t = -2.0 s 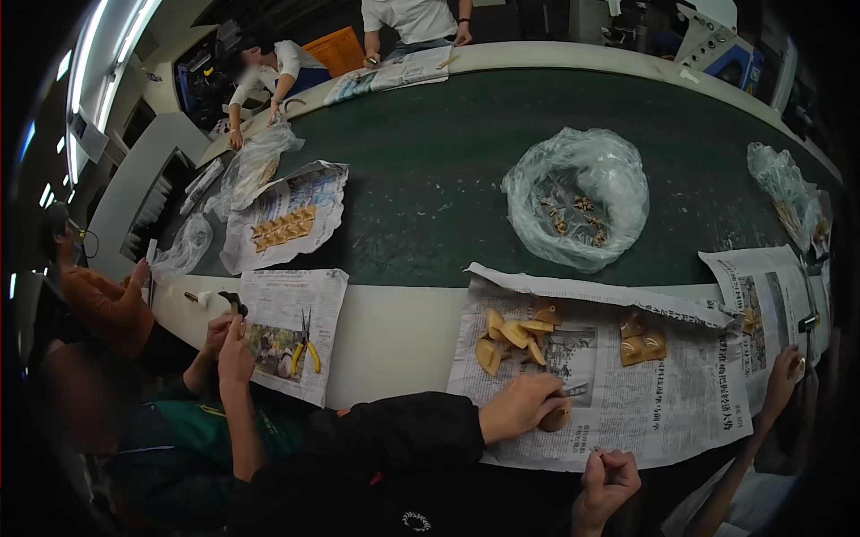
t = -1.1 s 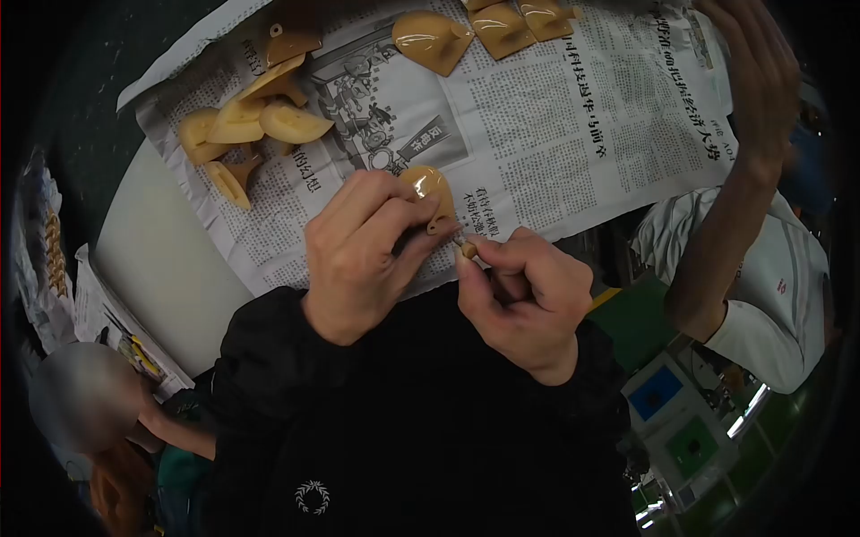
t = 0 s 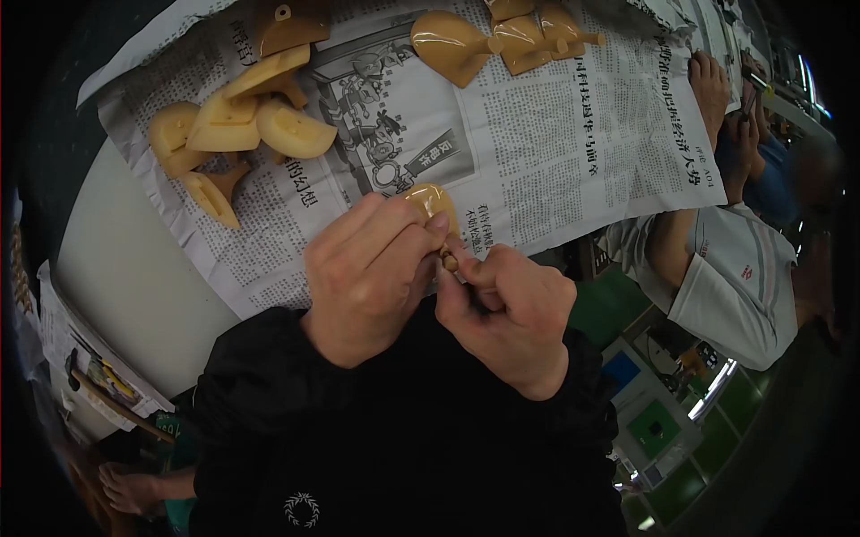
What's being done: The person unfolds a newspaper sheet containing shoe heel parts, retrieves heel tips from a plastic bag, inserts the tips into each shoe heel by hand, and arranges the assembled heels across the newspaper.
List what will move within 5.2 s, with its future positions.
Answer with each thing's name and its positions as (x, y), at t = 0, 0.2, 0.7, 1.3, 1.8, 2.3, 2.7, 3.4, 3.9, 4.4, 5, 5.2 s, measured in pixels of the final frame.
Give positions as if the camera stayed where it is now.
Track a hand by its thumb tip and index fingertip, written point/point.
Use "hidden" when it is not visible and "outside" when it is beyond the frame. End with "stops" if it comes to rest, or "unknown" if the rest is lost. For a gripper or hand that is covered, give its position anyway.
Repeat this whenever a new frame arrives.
tan glossy shoe heel: (431, 209) (430, 210) (430, 209) (738, 138) (679, 38) (730, 75) (730, 75) (702, 54) (702, 52) (798, 159) hidden hidden
small tan heel tip: (450, 262) (448, 261) (450, 263) (745, 148) hidden hidden hidden hidden hidden hidden hidden hidden
handful of small heel tips: hidden hidden hidden (522, 340) (548, 340) (576, 340) (579, 322) hidden hidden hidden (524, 317) hidden
left hand: (429, 233)/(431, 228) (430, 230)/(432, 230) (439, 231)/(432, 237) (733, 173)/(747, 147) (680, 43)/(678, 29) (660, 284)/(681, 254) (749, 94)/(755, 83) (696, 42)/(699, 35) (697, 38)/(703, 34) (661, 381)/(686, 357) (408, 282)/(436, 272) (405, 258)/(430, 270)
right hand: (445, 267)/(469, 282) (449, 263)/(474, 271) (446, 266)/(473, 277) (523, 322)/(483, 282) (564, 302)/(528, 294) (600, 289)/(554, 301) (608, 267)/(554, 294) (628, 265)/(598, 272) (617, 280)/(578, 293) (626, 301)/(560, 348) (534, 251)/(463, 256) (495, 303)/(467, 257)

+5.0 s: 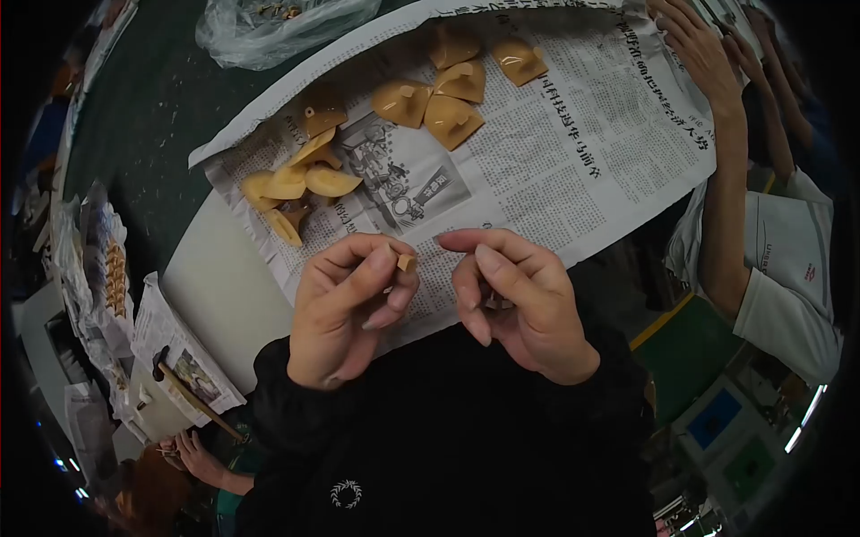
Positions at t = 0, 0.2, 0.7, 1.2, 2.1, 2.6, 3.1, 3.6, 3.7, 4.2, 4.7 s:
tan glossy shoe heel: (332, 181) (332, 181) (332, 181) (332, 181) (429, 228) stops
small tan heel tip: (406, 262) (408, 261) (452, 290) (496, 282) (439, 257) (425, 252) (434, 256) (429, 257) (427, 253) (424, 253) (433, 259)
left hand: (372, 255)/(399, 254) (381, 247)/(406, 259) (442, 298)/(443, 275) (322, 222)/(325, 177) (422, 258)/(420, 231) (427, 255)/(420, 231) (427, 245)/(416, 238) (426, 242)/(416, 233) (427, 243)/(415, 236) (426, 246)/(414, 237) (426, 250)/(419, 233)
right hand: (487, 238)/(435, 250) (452, 279)/(433, 248) (458, 285)/(452, 272) (498, 288)/(495, 280) (431, 266)/(448, 253) (424, 256)/(438, 259) (431, 262)/(447, 265) (427, 265)/(441, 262) (431, 265)/(441, 264) (422, 265)/(438, 265) (419, 275)/(431, 254)

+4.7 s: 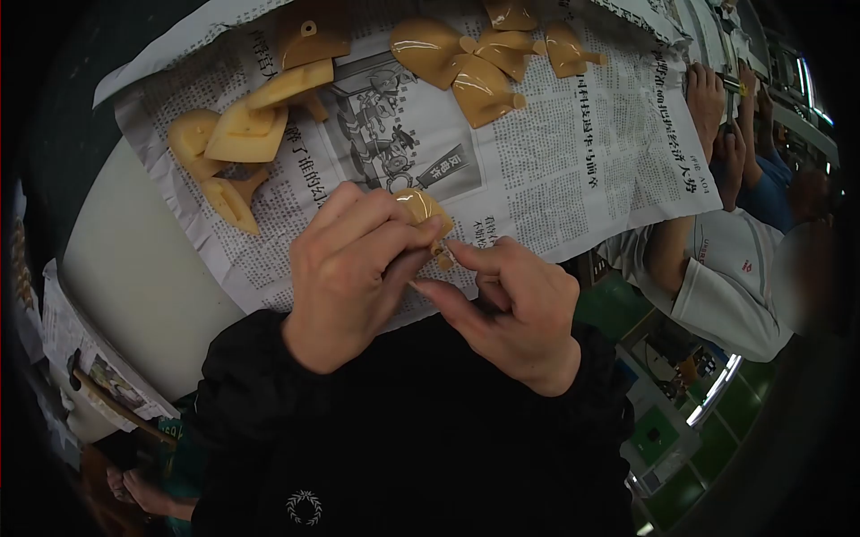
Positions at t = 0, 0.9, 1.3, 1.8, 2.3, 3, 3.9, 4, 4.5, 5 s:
tan glossy shoe heel: (423, 213) (422, 215) (432, 222) (729, 84) (664, 44) hidden hidden hidden hidden hidden
tan glossy shoe heel: (312, 40) (312, 40) (312, 40) (312, 40) (312, 40) (312, 40) (312, 40) (312, 40) (324, 35) (457, 202)
small tan heel tip: (442, 259) (442, 256) (434, 244) (756, 98) hidden hidden hidden hidden hidden hidden
small tan heel tip: hidden hidden hidden hidden hidden hidden (437, 329) (436, 333) (519, 335) (575, 309)
left hand: (427, 245)/(430, 227) (422, 248)/(431, 226) (449, 260)/(452, 235) (752, 115)/(746, 91) (680, 63)/(673, 43) (539, 356)/(594, 317) (426, 334)/(428, 346) (428, 345)/(433, 352) (318, 36)/outside (451, 235)/(447, 186)
right hand: (426, 280)/(455, 260) (443, 276)/(465, 262) (509, 314)/(519, 301) (552, 316)/(534, 310) (550, 310)/(531, 275) (613, 236)/(545, 222) (456, 336)/(424, 316) (452, 342)/(427, 324) (531, 324)/(519, 325) (586, 301)/(577, 300)

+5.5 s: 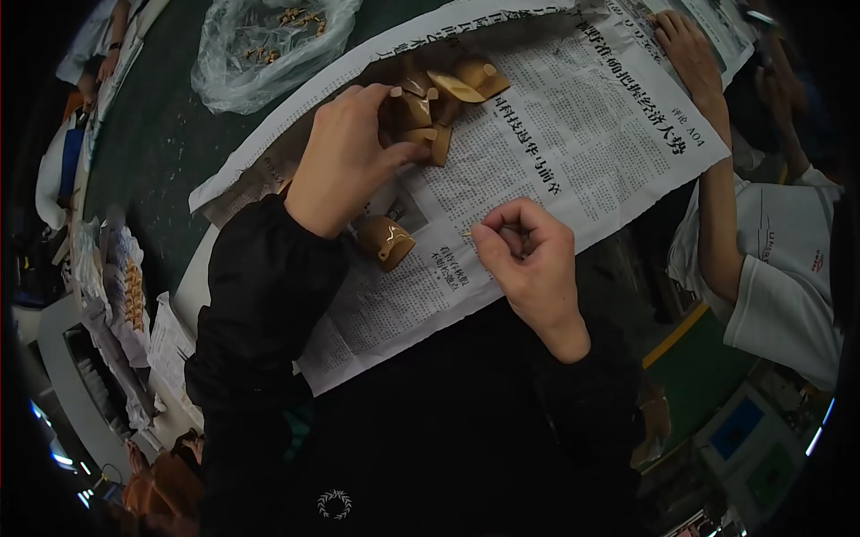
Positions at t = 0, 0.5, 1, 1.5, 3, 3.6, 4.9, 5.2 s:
tan glossy shoe heel: (386, 242) (392, 239) (387, 235) (388, 236) (618, 11) hidden hidden hidden
small tan heel tip: (469, 232) (401, 269) (390, 264) (400, 267) hidden hidden hidden hidden
small tan heel tip: hidden hidden hidden hidden hidden hidden (373, 306) (430, 297)
left hand: (410, 152)/(389, 95) (397, 265)/(386, 236) (390, 264)/(382, 240) (391, 261)/(381, 241) (627, 13)/outside (389, 310)/(390, 281) (350, 313)/(349, 293) (286, 186)/(278, 169)
right hand: (473, 233)/(486, 238) (400, 277)/(414, 268) (392, 268)/(398, 264) (390, 270)/(396, 261) (520, 346)/(485, 336) (467, 227)/(389, 259) (373, 321)/(377, 309) (426, 311)/(430, 304)

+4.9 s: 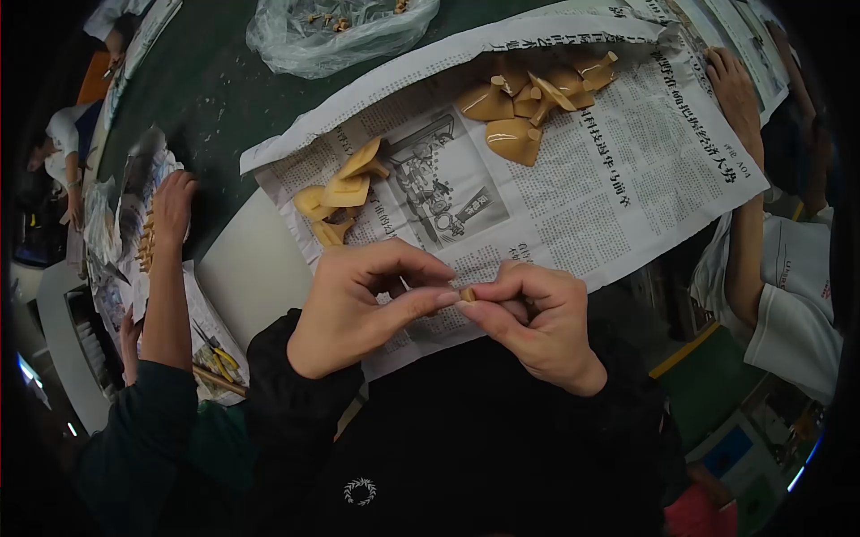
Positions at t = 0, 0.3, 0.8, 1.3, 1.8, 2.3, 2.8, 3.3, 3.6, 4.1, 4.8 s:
tan glossy shoe heel: (361, 158) (366, 161) (475, 225) (501, 237) (503, 233) (504, 232) (504, 232) (491, 235) (594, 28) (670, 34) hidden
small tan heel tip: (468, 294) (525, 289) (560, 272) (519, 263) (509, 261) (505, 256) (504, 256) (493, 254) (614, 12) hidden hidden
left hand: (444, 299)/(444, 278) (367, 157)/(361, 138) (475, 235)/(468, 205) (488, 258)/(501, 230) (486, 261)/(503, 232) (487, 258)/(499, 233) (487, 261)/(497, 235) (476, 262)/(491, 235) (624, 46)/(632, 22) (678, 46)/(672, 30) (489, 297)/(493, 253)
right hand: (465, 309)/(468, 297) (519, 302)/(524, 296) (550, 285)/(562, 270) (516, 272)/(522, 253) (506, 267)/(514, 255) (506, 259)/(514, 254) (506, 256)/(515, 258) (521, 283)/(529, 245) (551, 339)/(526, 323) (594, 341)/(563, 323) (528, 240)/(472, 211)

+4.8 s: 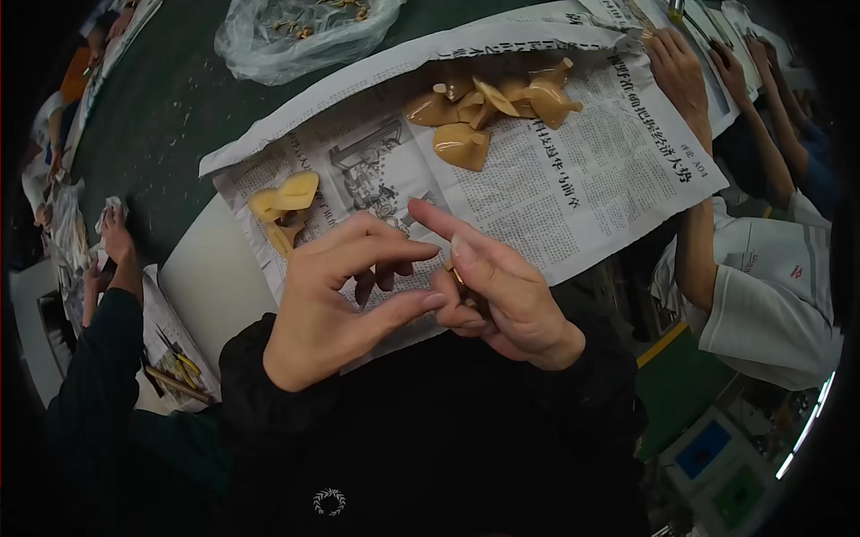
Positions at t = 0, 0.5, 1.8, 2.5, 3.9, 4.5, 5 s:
tan glossy shoe heel: (297, 191) (297, 191) (404, 234) (425, 233) (424, 233) (578, 52) (630, 32)
small tan heel tip: hidden (362, 259) (474, 270) (424, 258) (414, 253) hidden hidden
left hand: (426, 296)/(429, 253) (352, 268)/(363, 260) (384, 267)/(370, 251) (413, 257)/(410, 238) (411, 255)/(406, 242) (609, 54)/(598, 34) (639, 36)/(630, 18)
right hand: (464, 239)/(413, 213) (384, 255)/(359, 227) (470, 282)/(480, 276) (426, 268)/(432, 256) (409, 258)/(431, 264) (509, 352)/(473, 316) (549, 337)/(516, 321)

